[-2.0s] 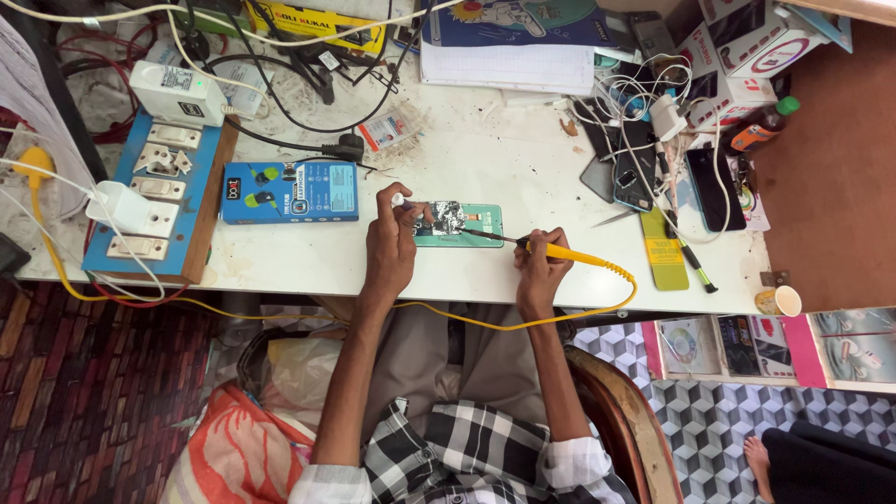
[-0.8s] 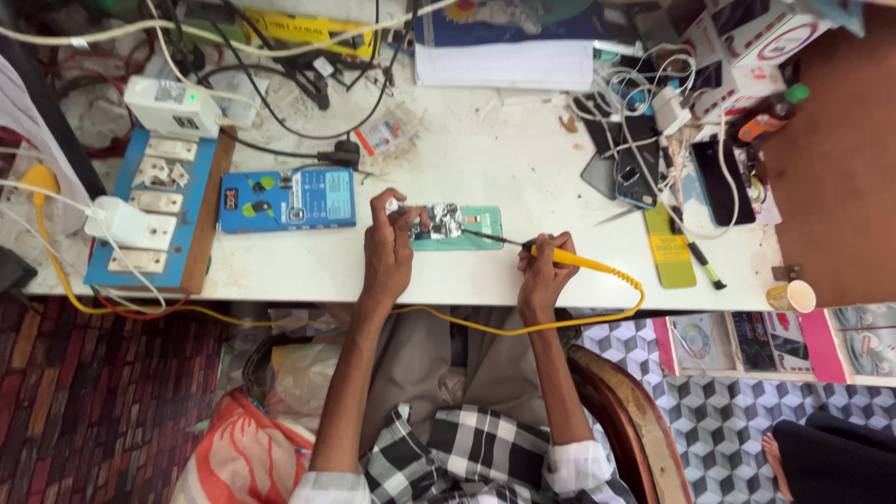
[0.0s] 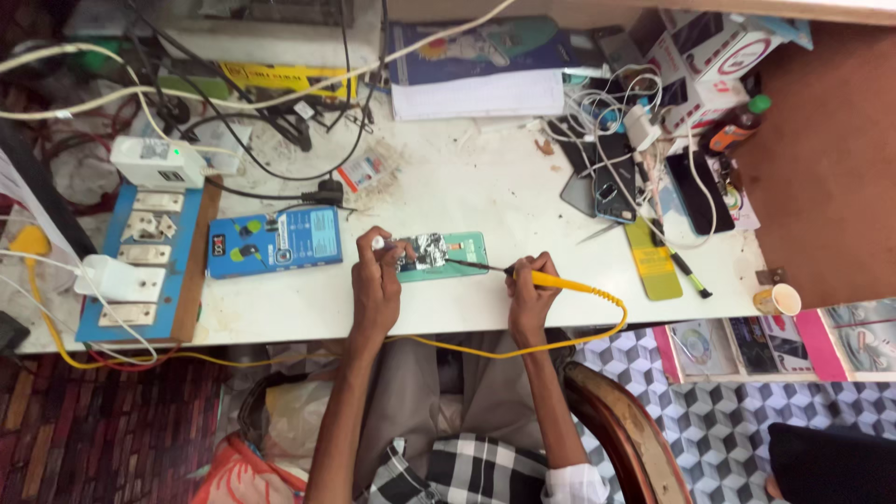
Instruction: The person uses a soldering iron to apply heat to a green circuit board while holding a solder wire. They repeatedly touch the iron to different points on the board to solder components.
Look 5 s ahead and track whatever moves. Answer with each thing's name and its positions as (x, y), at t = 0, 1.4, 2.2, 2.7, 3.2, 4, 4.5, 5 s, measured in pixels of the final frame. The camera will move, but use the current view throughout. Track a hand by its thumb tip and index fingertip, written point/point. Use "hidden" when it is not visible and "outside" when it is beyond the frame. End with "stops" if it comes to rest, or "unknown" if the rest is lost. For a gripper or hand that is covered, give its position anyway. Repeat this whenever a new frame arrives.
yellow soldering iron: (533, 277) (483, 248) (549, 275) (531, 273) (541, 266) (541, 269) (544, 272) (532, 283)
right hand: (522, 259)/(529, 278) (465, 237)/(487, 254) (540, 259)/(541, 260) (530, 271)/(528, 265) (541, 266)/(539, 256) (539, 266)/(535, 257) (547, 269)/(535, 261) (519, 266)/(523, 279)

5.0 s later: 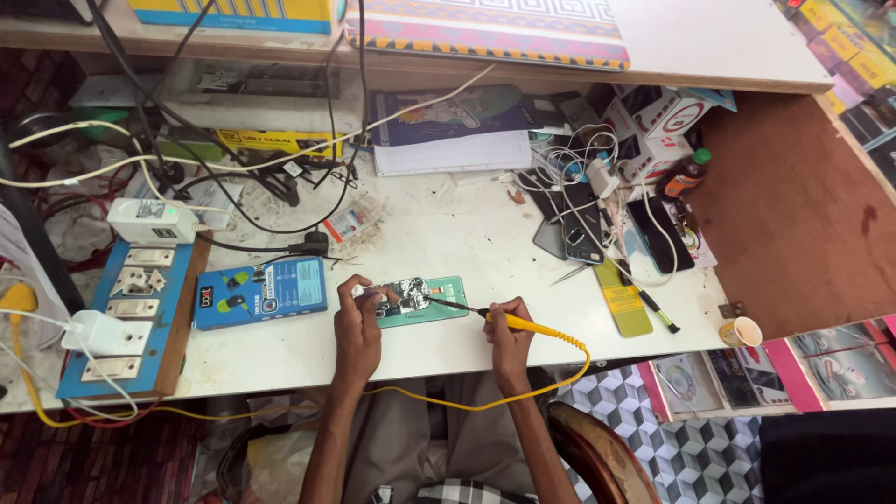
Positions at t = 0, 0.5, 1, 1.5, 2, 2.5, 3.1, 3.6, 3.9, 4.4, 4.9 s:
right hand: (494, 303)/(499, 316) (492, 308)/(496, 315) (495, 304)/(496, 298) (492, 301)/(490, 305) (485, 306)/(488, 311) stops

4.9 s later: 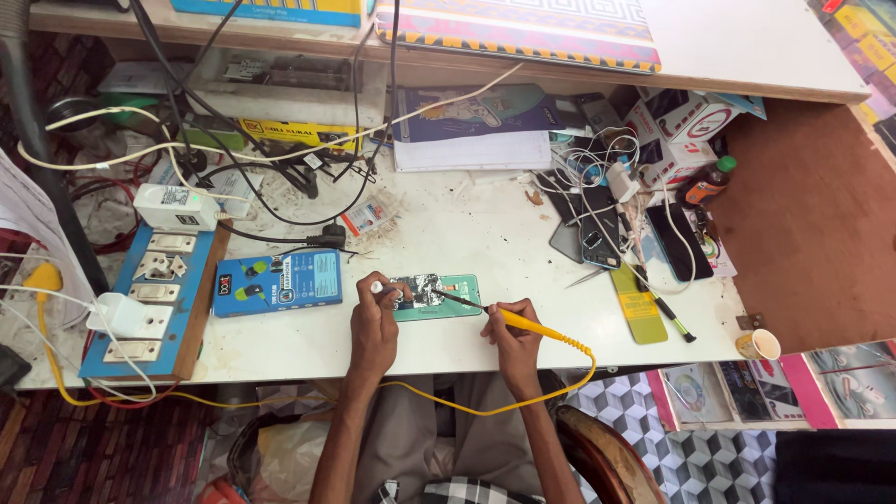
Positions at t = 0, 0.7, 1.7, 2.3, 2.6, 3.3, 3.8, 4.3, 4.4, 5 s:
yellow soldering iron: (510, 318) (510, 318) (511, 319) (510, 319) (510, 319) (518, 298) (505, 302) (513, 303) (512, 304) (504, 306)
small screwdriver with silver cap: (385, 290) (388, 290) hidden (395, 292) (417, 289) (395, 291) stops
left hand: (393, 290)/(387, 281) (394, 290)/(378, 254) (413, 312)/(384, 243) (406, 291)/(391, 245) (414, 290)/(423, 257) (402, 297)/(384, 262) (398, 295)/(375, 262) stops
right hand: (493, 307)/(498, 310) (494, 307)/(498, 311) (494, 307)/(498, 314) (494, 306)/(499, 314) (494, 306)/(500, 315) (508, 288)/(505, 290) (493, 292)/(493, 297) (501, 291)/(500, 299) (501, 292)/(500, 300) (487, 296)/(488, 300)

